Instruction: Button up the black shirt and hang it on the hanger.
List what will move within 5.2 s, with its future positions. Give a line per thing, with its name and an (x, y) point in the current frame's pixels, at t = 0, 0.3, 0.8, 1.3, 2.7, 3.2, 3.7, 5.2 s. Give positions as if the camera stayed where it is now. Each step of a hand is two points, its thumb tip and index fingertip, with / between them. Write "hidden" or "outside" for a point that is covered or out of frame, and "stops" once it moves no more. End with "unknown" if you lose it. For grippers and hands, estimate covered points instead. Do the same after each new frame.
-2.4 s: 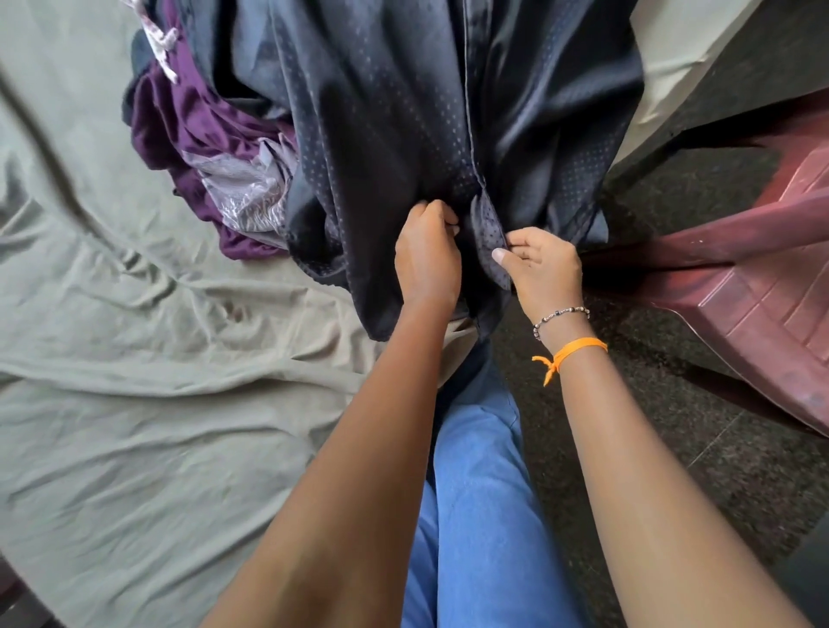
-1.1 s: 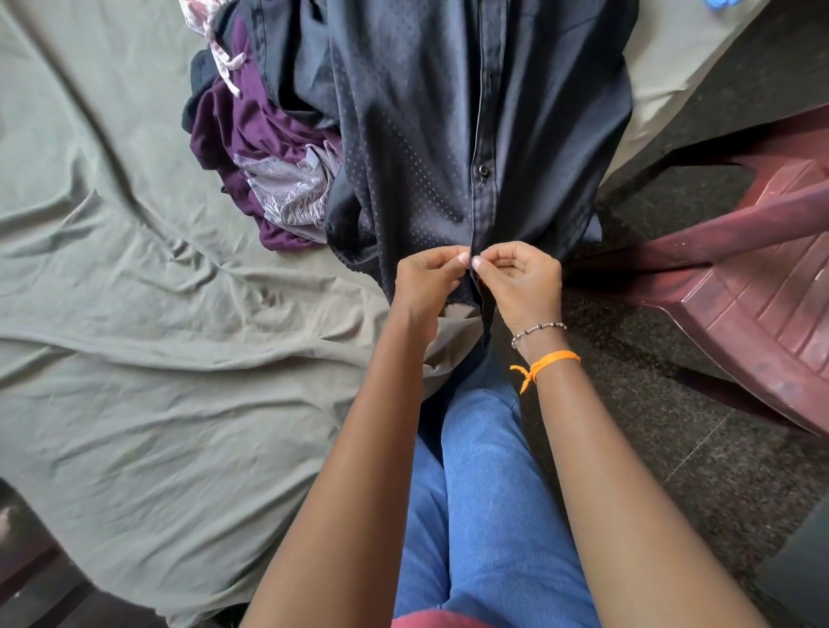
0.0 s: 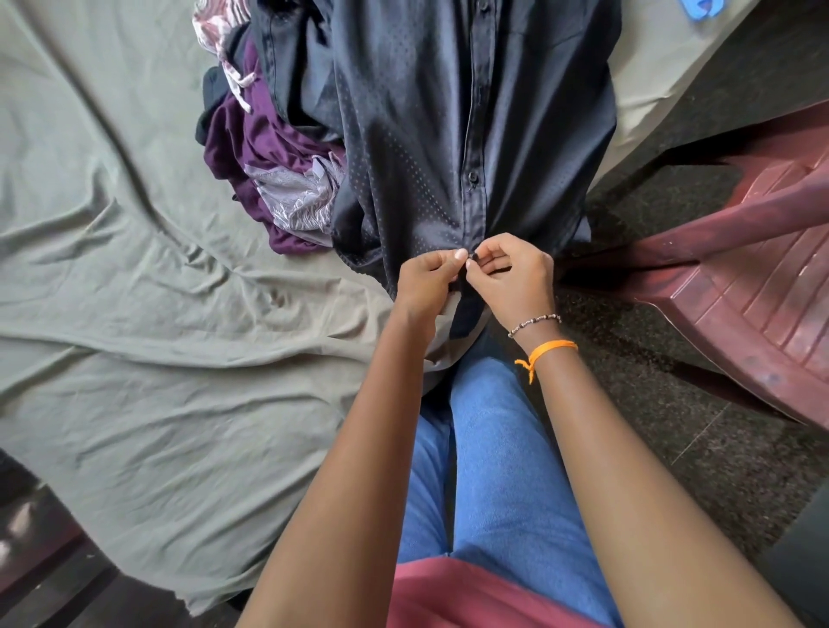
black button-up shirt: (466, 129) (461, 91) (449, 47) outside outside outside outside outside
left hand: (463, 255)/(472, 264) (446, 251)/(451, 244) (488, 37)/(514, 25) outside outside outside outside outside
right hand: (471, 261)/(476, 260) (479, 242)/(484, 258) (510, 49)/(508, 63) outside outside outside outside outside

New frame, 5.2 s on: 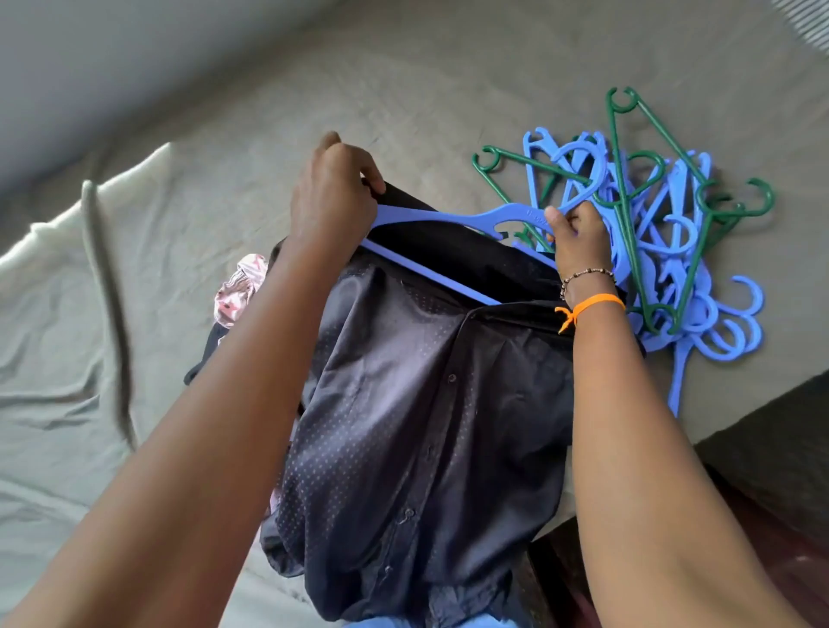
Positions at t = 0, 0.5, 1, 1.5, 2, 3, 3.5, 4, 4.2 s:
black button-up shirt: (427, 414) (433, 403) (413, 388) (413, 391) (416, 389) (420, 393) (422, 395) (427, 389) (431, 386)
blue plastic hanger: (525, 227) (514, 229) (484, 244) (476, 242) stops
left hand: (344, 187)/(373, 184) (389, 177)/(422, 150) (456, 355)/(443, 350) (444, 402)/(436, 409) (455, 321)/(454, 325) (472, 319)/(464, 333) (469, 321)/(466, 330) (452, 265)/(450, 261) (464, 267)/(458, 262)
right hand: (545, 207)/(555, 231) (515, 207)/(527, 220) (519, 282)/(520, 280) (488, 330)/(482, 329) (471, 343)/(489, 331) (463, 326)/(486, 324) (482, 329)/(474, 329) (480, 260)/(481, 276) (486, 273)/(483, 275)

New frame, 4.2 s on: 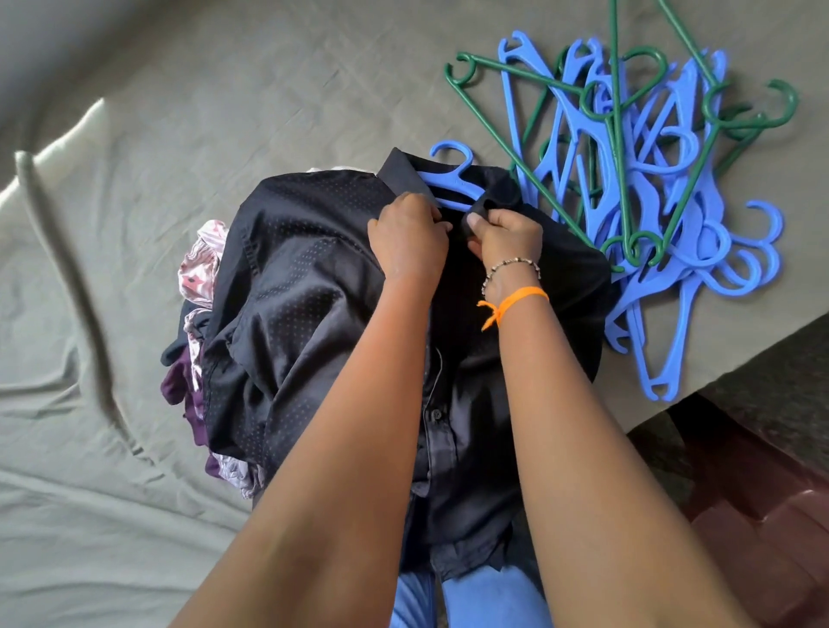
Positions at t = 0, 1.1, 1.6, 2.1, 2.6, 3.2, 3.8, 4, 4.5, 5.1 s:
black button-up shirt: (414, 350) (414, 346) (411, 354) (409, 376) (420, 421) (402, 437) (432, 402) (436, 420) outside hidden
blue plastic hanger: (451, 181) (451, 181) (451, 181) (453, 198) (489, 218) (460, 240) (482, 166) (459, 190) (458, 515) hidden
left hand: (442, 215)/(436, 210) (443, 231)/(425, 222) (436, 230)/(430, 239) (442, 274)/(439, 286) (429, 334)/(425, 341) (404, 364)/(402, 366) (443, 298)/(442, 301) (432, 308)/(437, 314) (197, 546)/(181, 512) unknown
right hand: (467, 220)/(464, 223) (455, 240)/(449, 237) (443, 237)/(444, 239) (471, 193)/(471, 191) (486, 234)/(505, 222) (467, 258)/(473, 240) (488, 184)/(500, 164) (462, 208)/(476, 188) (463, 496)/(509, 431) unknown

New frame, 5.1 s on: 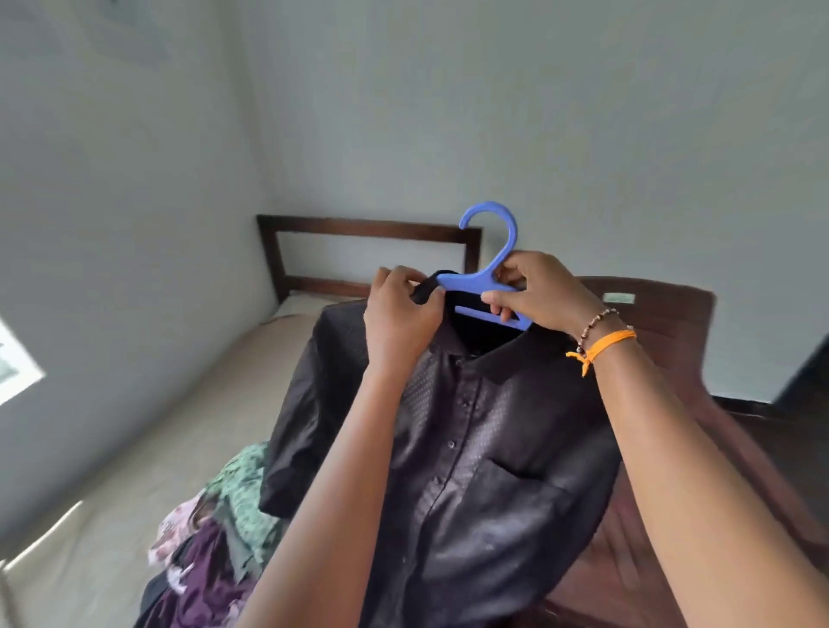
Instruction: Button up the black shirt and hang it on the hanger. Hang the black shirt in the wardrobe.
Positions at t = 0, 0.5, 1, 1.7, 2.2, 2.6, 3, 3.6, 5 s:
blue plastic hanger: (479, 281) outside hidden hidden hidden hidden hidden hidden hidden
left hand: (438, 287)/(425, 281) outside unknown
right hand: (486, 296)/(490, 292) outside unknown

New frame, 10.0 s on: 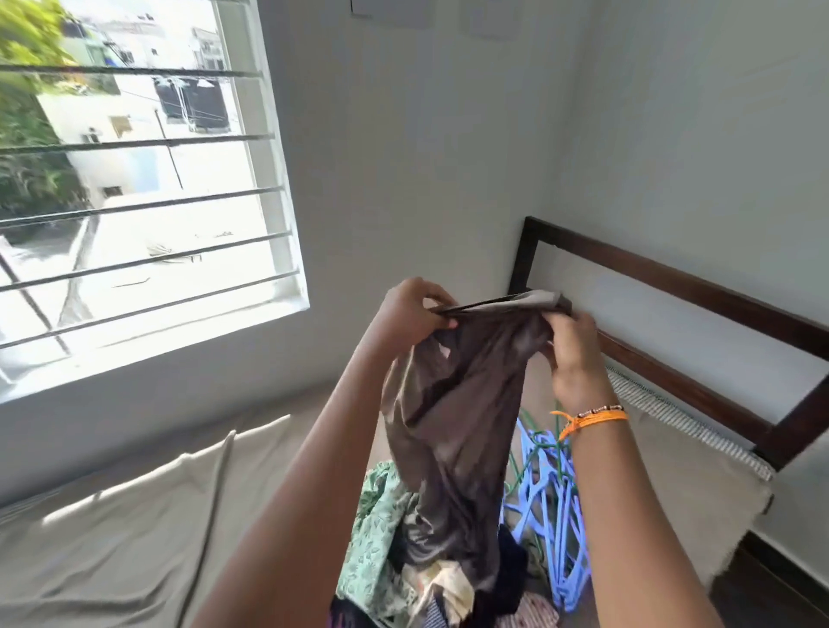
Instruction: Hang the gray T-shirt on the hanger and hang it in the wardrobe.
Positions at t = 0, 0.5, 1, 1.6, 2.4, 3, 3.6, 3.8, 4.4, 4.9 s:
gray T-shirt: (460, 421) (467, 454) (468, 462) (511, 527) (502, 520) (493, 492) (477, 472) (487, 464) (524, 460) (532, 500)
green plastic hanger: (583, 449) (583, 449) (583, 449) (583, 449) (582, 419) (559, 304) (507, 343) (529, 345) (586, 338) (569, 358)
left hand: (450, 324)/(457, 307) (405, 331)/(432, 328) (407, 324)/(416, 330) (524, 439)/(518, 445) (511, 423)/(510, 426) (508, 398)/(509, 387) (479, 349)/(481, 344) (427, 300)/(442, 336) (442, 347)/(446, 335) (478, 323)/(487, 306)
right hand: (528, 310)/(518, 297) (491, 369)/(500, 356) (563, 441)/(552, 438) (584, 509)/(580, 512) (585, 460)/(574, 459) (534, 385)/(542, 377) (554, 389)/(558, 374) (594, 389)/(584, 374) (632, 364)/(622, 352) (570, 376)/(566, 390)

